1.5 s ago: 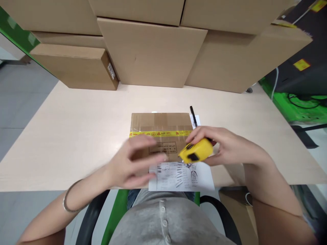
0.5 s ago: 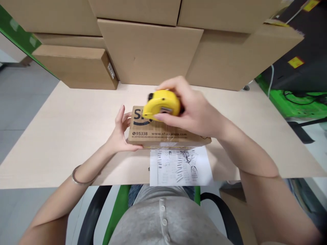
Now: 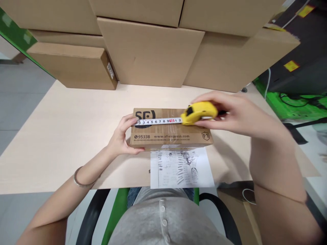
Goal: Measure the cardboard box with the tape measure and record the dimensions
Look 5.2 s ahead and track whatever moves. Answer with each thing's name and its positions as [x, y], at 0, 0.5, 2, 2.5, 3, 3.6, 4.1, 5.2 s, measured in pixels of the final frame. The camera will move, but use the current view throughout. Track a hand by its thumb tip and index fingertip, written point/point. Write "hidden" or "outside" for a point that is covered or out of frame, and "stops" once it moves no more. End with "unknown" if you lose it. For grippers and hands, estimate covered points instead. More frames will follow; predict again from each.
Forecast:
small cardboard box with yellow tape: [171, 129] [170, 128] [164, 134] stops
yellow tape measure: [200, 112] [230, 115] [164, 133] stops
black pen: [194, 116] [194, 116] [193, 118] [219, 119] [216, 120] [217, 119] [217, 118] [185, 109]
left hand: [143, 153]/[136, 120] [143, 152]/[136, 119] [142, 114]/[145, 113] [142, 114]/[145, 113] [142, 114]/[145, 115] [143, 113]/[145, 115] [142, 113]/[146, 114] [124, 115]/[136, 110]
right hand: [197, 125]/[191, 109] [223, 124]/[219, 108] [192, 115]/[199, 122] [195, 119]/[202, 121] [192, 126]/[201, 124] [193, 126]/[201, 124] [192, 125]/[201, 124] [176, 129]/[175, 112]

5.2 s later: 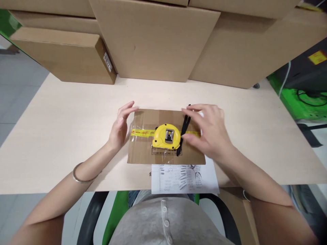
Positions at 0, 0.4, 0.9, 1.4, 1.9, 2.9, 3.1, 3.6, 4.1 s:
yellow tape measure: [167, 137] [149, 130] [181, 126] [220, 127] [147, 127] [185, 104] [185, 96] [183, 97] [194, 161]
left hand: [122, 116]/[136, 110] [120, 119]/[140, 119] [133, 126]/[140, 119] [133, 128]/[139, 119] [123, 122]/[139, 117] [162, 161]/[187, 162] [161, 161]/[186, 161] [161, 162]/[185, 160] [163, 171]/[166, 131]
right hand: [181, 134]/[180, 112] [144, 140]/[142, 121] [177, 136]/[175, 123] [210, 135]/[211, 126] [145, 133]/[140, 122] [191, 106]/[178, 106] [190, 100]/[178, 99] [187, 101]/[176, 100] [200, 165]/[186, 161]

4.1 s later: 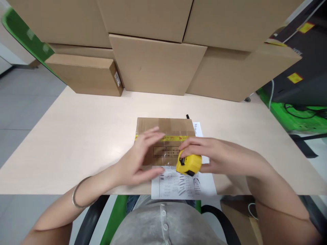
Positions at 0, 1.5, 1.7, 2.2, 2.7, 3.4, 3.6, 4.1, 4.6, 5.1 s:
small cardboard box with yellow tape: [166, 141] [173, 136] [173, 136] [173, 137] [172, 136] [172, 137] [172, 138] [161, 143] stops
yellow tape measure: [190, 163] [183, 123] [194, 123] [153, 128] [230, 126] [201, 125] [151, 126] [155, 152] [156, 149] [156, 149]
black pen: [188, 117] [188, 117] [188, 117] [188, 117] [188, 117] [188, 117] [188, 117] [188, 117] [188, 117] [204, 121]
left hand: [162, 170]/[165, 134] [141, 160]/[138, 130] [141, 161]/[131, 124] [141, 160]/[134, 128] [142, 160]/[138, 130] [141, 161]/[137, 129] [141, 161]/[133, 123] [134, 124]/[142, 123] [137, 124]/[138, 124] [137, 124]/[138, 124]
right hand: [195, 166]/[183, 163] [178, 133]/[174, 118] [189, 133]/[185, 114] [151, 133]/[141, 124] [229, 136]/[226, 120] [198, 135]/[193, 119] [151, 133]/[141, 121] [148, 157]/[148, 141] [191, 119]/[196, 127] [196, 129]/[199, 135]

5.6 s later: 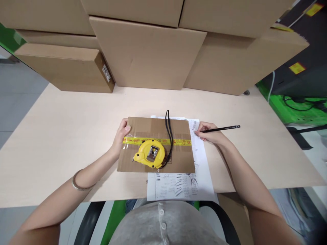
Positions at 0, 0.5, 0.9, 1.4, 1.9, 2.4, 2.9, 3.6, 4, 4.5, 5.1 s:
yellow tape measure: [151, 154] [151, 154] [151, 154] [151, 154] [151, 154] [151, 154] [151, 154] [129, 137] [189, 136] [211, 140] [136, 137]
black pen: [219, 129] [219, 129] [219, 130] [219, 130] [219, 129] [203, 120] [188, 125] stops
left hand: [130, 125]/[132, 124] [130, 125]/[133, 124] [130, 125]/[132, 125] [130, 125]/[132, 126] [130, 125]/[133, 126] [130, 124]/[133, 125] [120, 128]/[133, 124] [112, 130]/[135, 123] [126, 138]/[134, 125] [125, 137]/[133, 124] [110, 129]/[135, 122]
right hand: [193, 134]/[202, 133] [194, 134]/[202, 134] [193, 134]/[202, 134] [193, 134]/[202, 134] [194, 135]/[201, 135] [193, 127]/[205, 136] [185, 127]/[186, 126] [127, 146]/[113, 132] [183, 147]/[181, 136] [203, 148]/[202, 137] [146, 145]/[131, 140]

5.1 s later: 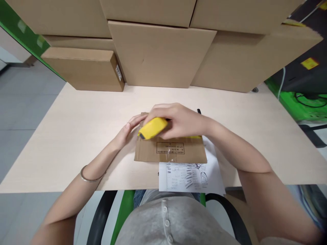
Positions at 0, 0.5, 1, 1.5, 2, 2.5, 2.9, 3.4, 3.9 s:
small cardboard box with yellow tape: [170, 137] [170, 137] [170, 137] [170, 137] [170, 137] [177, 127] [176, 132] stops
yellow tape measure: [153, 128] [197, 157] [187, 100] [193, 118] [219, 124] [238, 128] [157, 116] [218, 117] [237, 119]
left hand: [126, 122]/[146, 117] [180, 172]/[180, 152] [174, 170]/[193, 163] [176, 173]/[192, 165] [136, 120]/[140, 119] [145, 145]/[138, 108] [145, 155]/[129, 114] [145, 154]/[142, 125] [144, 154]/[142, 125]
right hand: [161, 135]/[149, 131] [199, 162]/[190, 157] [188, 109]/[181, 101] [197, 125]/[187, 119] [211, 132]/[209, 126] [233, 134]/[226, 118] [160, 129]/[150, 111] [214, 129]/[209, 112] [233, 129]/[235, 112]

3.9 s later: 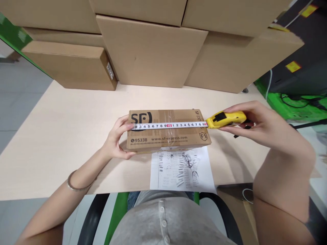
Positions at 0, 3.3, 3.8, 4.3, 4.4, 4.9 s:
small cardboard box with yellow tape: [168, 131] hidden hidden [159, 134] stops
yellow tape measure: [227, 119] [157, 142] [157, 142] [157, 142] [157, 142] [160, 140]
black pen: hidden [222, 126] [223, 127] [200, 118] [198, 119] [191, 118]
right hand: [223, 129]/[224, 112] [195, 130]/[206, 131] [195, 130]/[206, 131] [193, 122]/[205, 132] [190, 124]/[202, 132] [156, 153]/[158, 131]

